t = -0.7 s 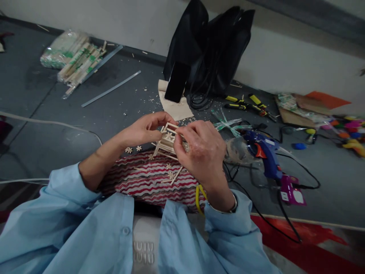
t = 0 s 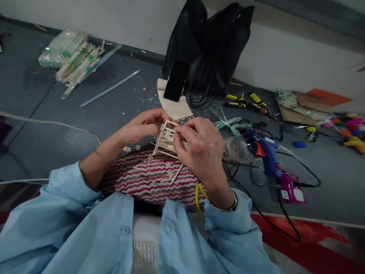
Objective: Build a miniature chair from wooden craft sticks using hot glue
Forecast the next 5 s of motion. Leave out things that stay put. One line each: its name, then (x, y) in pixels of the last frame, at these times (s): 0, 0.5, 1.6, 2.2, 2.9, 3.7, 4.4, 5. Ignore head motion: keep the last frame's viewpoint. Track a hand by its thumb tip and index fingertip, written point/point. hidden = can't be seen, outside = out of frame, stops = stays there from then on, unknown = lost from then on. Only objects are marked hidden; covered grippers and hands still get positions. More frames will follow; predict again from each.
miniature wooden stick chair: (172, 141) (172, 140) (178, 144) stops
left hand: (164, 133)/(166, 125) (170, 131)/(169, 128) (172, 131)/(169, 131) (171, 132)/(168, 131) (174, 130)/(169, 129) (170, 130)/(167, 128) stops
right hand: (178, 131)/(176, 134) (178, 131)/(175, 134) (187, 134)/(179, 129) (183, 132)/(180, 134) (182, 131)/(181, 135) (183, 131)/(181, 135) (185, 129)/(178, 126) (181, 130)/(181, 135)

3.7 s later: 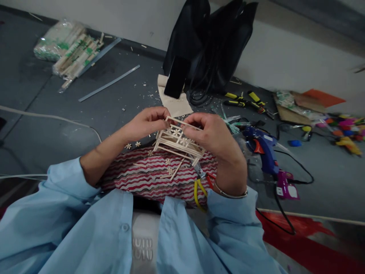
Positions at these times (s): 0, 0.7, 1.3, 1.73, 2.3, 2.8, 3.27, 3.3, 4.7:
miniature wooden stick chair: (180, 139) (180, 139) (180, 139) (180, 139) (180, 139) (181, 137) (185, 134) (185, 133) (181, 138)
left hand: (171, 126)/(168, 125) (171, 126)/(168, 125) (173, 125)/(168, 125) (172, 126)/(168, 125) (171, 118)/(170, 121) (169, 114)/(169, 118) (170, 107)/(170, 115) (171, 107)/(170, 115) (172, 115)/(170, 122)
right hand: (184, 128)/(182, 131) (186, 125)/(179, 123) (182, 127)/(182, 131) (183, 128)/(182, 133) (186, 118)/(180, 122) (198, 107)/(195, 105) (215, 96)/(213, 92) (216, 96)/(213, 92) (182, 125)/(181, 130)

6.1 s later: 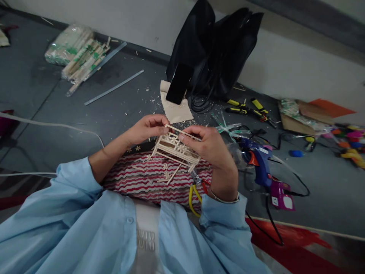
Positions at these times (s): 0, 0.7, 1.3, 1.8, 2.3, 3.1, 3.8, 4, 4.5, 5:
miniature wooden stick chair: (177, 148) (179, 146) (180, 145) (180, 144) (179, 143) (179, 143) (177, 133) (176, 131) (176, 127) (178, 130)
left hand: (172, 131)/(167, 131) (163, 121)/(166, 119) (155, 100)/(154, 112) (166, 113)/(159, 123) (168, 129)/(161, 134) (163, 131)/(164, 134) (163, 129)/(163, 127) (161, 126)/(161, 125) (161, 126)/(161, 125) (164, 128)/(163, 128)

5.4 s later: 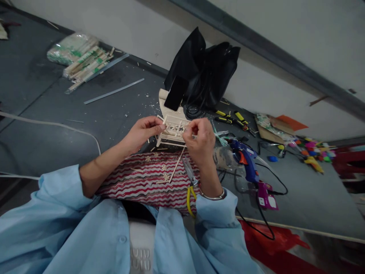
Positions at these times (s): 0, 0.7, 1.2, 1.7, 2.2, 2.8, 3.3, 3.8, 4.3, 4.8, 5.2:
left hand: (170, 127)/(163, 129) (165, 123)/(161, 126) (165, 122)/(160, 125) (164, 121)/(160, 125) (164, 125)/(164, 127) (172, 131)/(167, 132) (174, 133)/(169, 132) (171, 133)/(169, 133) (169, 127)/(165, 130) (168, 126)/(163, 129) (167, 123)/(162, 126)
right hand: (189, 126)/(188, 130) (186, 129)/(184, 131) (184, 130)/(181, 131) (189, 125)/(186, 126) (170, 130)/(167, 125) (171, 131)/(170, 134) (172, 130)/(171, 132) (175, 131)/(173, 134) (200, 132)/(195, 137) (199, 125)/(193, 133) (186, 126)/(183, 127)

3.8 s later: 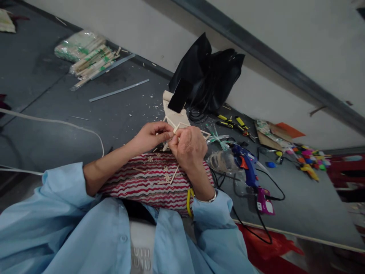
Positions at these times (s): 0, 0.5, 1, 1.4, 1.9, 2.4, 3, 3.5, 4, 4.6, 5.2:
miniature wooden stick chair: (182, 135) (184, 134) (183, 133) (179, 131) (181, 131) (179, 134) (175, 132) (179, 125) (172, 112) (182, 119) (185, 124)
left hand: (176, 135)/(174, 135) (174, 129)/(169, 132) (173, 128)/(168, 130) (172, 126)/(166, 128) (174, 128)/(167, 129) (171, 128)/(166, 129) (166, 124)/(164, 122) (155, 101)/(167, 125) (167, 123)/(158, 101) (172, 146)/(164, 117) (173, 157)/(168, 124)
right hand: (180, 134)/(177, 136) (205, 136)/(199, 140) (204, 129)/(197, 137) (190, 129)/(187, 129) (184, 129)/(182, 128) (202, 128)/(198, 132) (188, 130)/(187, 133) (191, 132)/(189, 130) (182, 133)/(180, 129) (178, 133)/(176, 130) (174, 136)/(171, 133)

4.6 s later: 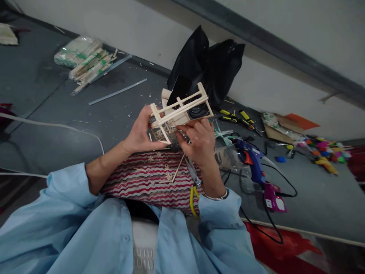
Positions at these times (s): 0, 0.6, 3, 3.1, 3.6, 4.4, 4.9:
miniature wooden stick chair: (180, 116) (184, 120) hidden (172, 111) (176, 116) (184, 120) (188, 128)
scissors with yellow and red handles: (196, 183) (196, 183) (196, 183) (196, 183) (196, 182) (198, 173) (191, 167)
left hand: (171, 144)/(161, 115) (172, 155)/(166, 122) unknown
right hand: (177, 131)/(176, 127) (173, 134)/(170, 131) (206, 166)/(205, 159) (200, 186)/(202, 176) (200, 196)/(200, 180) (194, 181)/(199, 166) (189, 176)/(192, 162)

